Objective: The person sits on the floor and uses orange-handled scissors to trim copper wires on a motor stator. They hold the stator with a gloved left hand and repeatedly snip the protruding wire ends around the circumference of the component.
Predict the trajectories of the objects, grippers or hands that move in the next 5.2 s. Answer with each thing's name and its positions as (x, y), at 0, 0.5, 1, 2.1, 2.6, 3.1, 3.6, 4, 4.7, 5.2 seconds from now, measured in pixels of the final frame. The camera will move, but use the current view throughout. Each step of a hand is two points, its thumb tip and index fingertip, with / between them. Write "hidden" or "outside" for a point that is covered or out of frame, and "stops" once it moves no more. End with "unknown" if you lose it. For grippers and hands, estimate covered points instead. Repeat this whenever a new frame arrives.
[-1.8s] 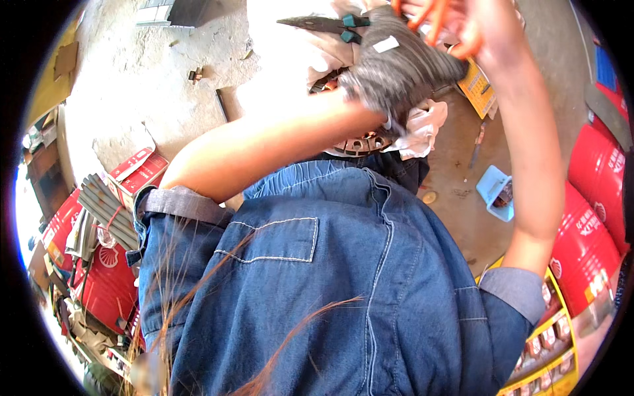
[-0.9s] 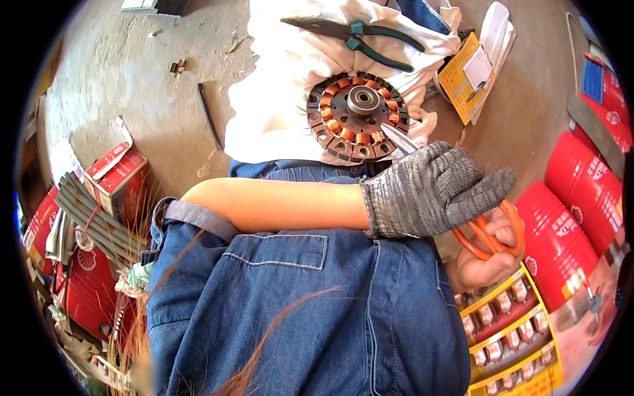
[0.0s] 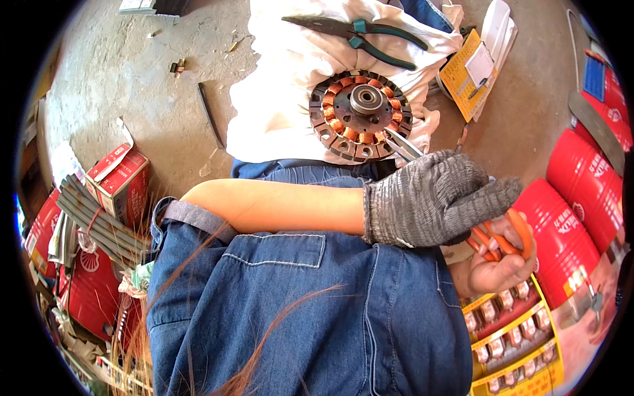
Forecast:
orange-handled scissors: (483, 228) (471, 221) (461, 219) (451, 70) (436, 54) (472, 216) (452, 242) (457, 217) (456, 100) (505, 223)
left hand: (461, 231)/(512, 182) (453, 231)/(502, 186) (442, 215)/(473, 193) (385, 181)/(388, 87) (323, 173)/(313, 88) (464, 205)/(491, 166) (445, 223)/(485, 209) (453, 211)/(472, 182) (430, 166)/(440, 94) (500, 205)/(537, 167)
right hand: (519, 264)/(509, 219) (513, 287)/(494, 245) (472, 333)/(518, 266) (521, 14)/(453, 4) outside/(431, 11) (498, 303)/(532, 262) (457, 310)/(494, 279) (443, 325)/(514, 281) (509, 57)/(466, 43) (547, 248)/(541, 203)

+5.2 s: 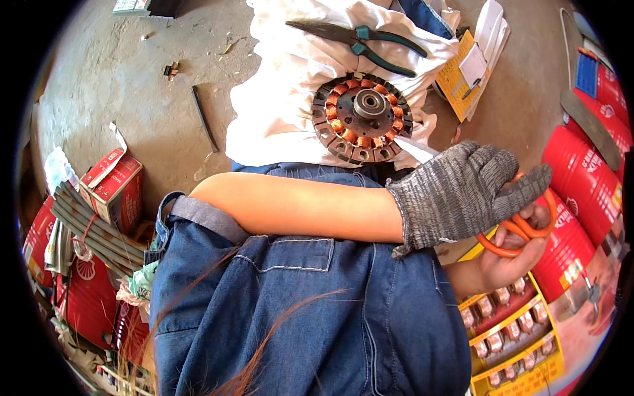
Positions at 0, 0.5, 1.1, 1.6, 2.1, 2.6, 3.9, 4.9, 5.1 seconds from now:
orange-handled scissors: (503, 222) (501, 216) (492, 224) (493, 198) (486, 161) (475, 182) (446, 259) (435, 229) (429, 220)
copper-wound motor stator: (362, 118) (362, 118) (362, 118) (362, 118) (362, 118) (362, 118) (362, 118) (375, 119) (373, 117)
left hand: (498, 205)/(534, 168) (478, 213)/(533, 206) (481, 225)/(532, 209) (496, 199)/(535, 160) (489, 153)/(503, 95) (477, 186)/(493, 105) (449, 235)/(473, 236) (357, 111)/(381, 94) (359, 113)/(381, 94)
right hand: (544, 244)/(537, 202) (523, 263)/(518, 216) (520, 264)/(513, 211) (543, 227)/(530, 176) (563, 184)/(517, 132) (562, 227)/(514, 184) (462, 263)/(445, 229) (476, 283)/(429, 250) (449, 272)/(427, 239)

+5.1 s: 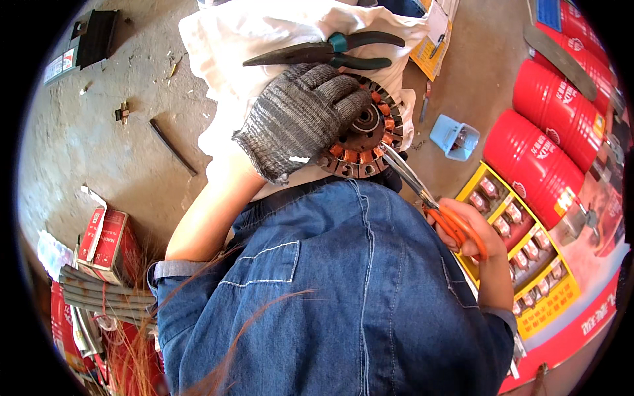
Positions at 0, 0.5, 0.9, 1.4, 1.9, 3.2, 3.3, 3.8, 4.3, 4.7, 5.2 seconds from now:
orange-handled scissors: (430, 205) (424, 207) (418, 206) (382, 181) (399, 187) (442, 176) (441, 165) (384, 176) (394, 173) (466, 186) (443, 181)
copper-wound motor stator: (363, 127) (369, 132) (380, 132) (364, 127) (356, 131) (341, 130) stops
left hand: (342, 119)/(360, 93) (359, 127)/(367, 98) (381, 141)/(369, 112) (362, 143)/(350, 121) (347, 108)/(365, 77) (451, 214)/(489, 192) (452, 212)/(491, 192) (435, 236)/(472, 222) (440, 222)/(474, 203) (458, 194)/(501, 188) (409, 178)/(439, 122)
right hand: (459, 253)/(430, 219) (416, 226)/(430, 217) (407, 217)/(425, 215) (383, 194)/(388, 188) (397, 198)/(408, 190) (434, 199)/(425, 193) (426, 193)/(419, 187) (339, 200)/(338, 193) (420, 220)/(414, 216) (443, 162)/(438, 168) (458, 208)/(473, 177)

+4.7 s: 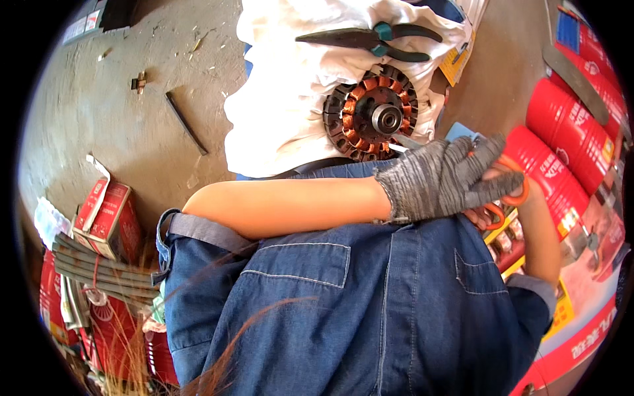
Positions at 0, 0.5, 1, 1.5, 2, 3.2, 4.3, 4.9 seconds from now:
orange-handled scissors: (485, 186) (465, 178) (481, 188) (432, 82) (446, 158) (421, 189) (397, 165) (406, 186)
copper-wound motor stator: (371, 114) (371, 114) (371, 114) (371, 114) (371, 114) (384, 125) (380, 117) (387, 115)
left hand: (479, 191)/(521, 187) (430, 173)/(465, 119) (470, 201)/(505, 170) (456, 215)/(490, 203) (463, 211)/(498, 204) (374, 133)/(395, 113) (378, 129)/(385, 99) (350, 90)/(381, 73)
right hand: (463, 162)/(457, 169) (477, 206)/(493, 176) (528, 195)/(495, 170) (455, 11)/(450, 43) (501, 186)/(487, 167) (417, 204)/(427, 217) (400, 171)/(410, 165) (412, 202)/(419, 188)

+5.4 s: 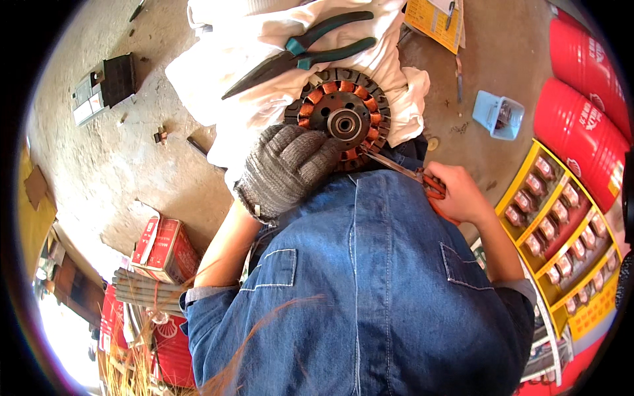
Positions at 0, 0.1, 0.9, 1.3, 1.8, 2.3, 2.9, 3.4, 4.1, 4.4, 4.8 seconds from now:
orange-handled scissors: (416, 177) (415, 176) (401, 179) (400, 170) (420, 162) (427, 165) (423, 170) (420, 180) (401, 161) (398, 155) (401, 152)
copper-wound motor stator: (342, 118) (342, 117) (340, 119) (342, 117) (343, 117) (343, 117) (361, 118) (370, 102) (340, 92) (341, 90) (347, 86)
left hand: (323, 167)/(338, 144) (328, 169)/(343, 147) (332, 166)/(345, 149) (333, 161)/(348, 145) (335, 160)/(346, 144) (339, 161)/(345, 144) (361, 139)/(359, 101) (372, 120)/(382, 72) (333, 101)/(346, 73) (336, 103)/(342, 76) (344, 92)/(351, 65)
right hand: (424, 194)/(428, 180) (422, 192)/(427, 176) (408, 191)/(418, 184) (398, 186)/(412, 169) (411, 183)/(423, 168) (429, 180)/(438, 163) (426, 182)/(437, 175) (417, 197)/(424, 191) (400, 173)/(410, 169) (390, 175)/(405, 167) (392, 168)/(407, 166)

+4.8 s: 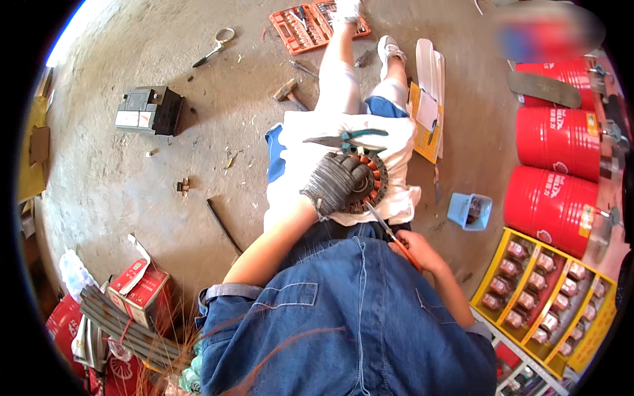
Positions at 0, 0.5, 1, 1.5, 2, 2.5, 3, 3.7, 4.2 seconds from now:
orange-handled scissors: (392, 236) (390, 243) (391, 222) (388, 239) (380, 239) (383, 245) (378, 243) (373, 240) (372, 240)
copper-wound motor stator: (362, 182) (370, 184) (367, 165) (366, 172) stops
white cloth: (302, 163) (302, 163) (302, 163) (302, 163) (315, 172) (385, 142) (409, 138) (409, 138) (376, 151)
left hand: (357, 187)/(364, 169) (366, 191)/(374, 171) (374, 169)/(368, 149) (353, 118)/(358, 110) (313, 129)/(310, 117) (346, 153)/(350, 148) (357, 101)/(362, 96) (327, 61)/(330, 39) (385, 102)/(385, 96)
right hand: (385, 247)/(396, 247) (383, 250)/(388, 255) (385, 231)/(395, 242) (384, 247)/(391, 248) (381, 249)/(387, 249) stops

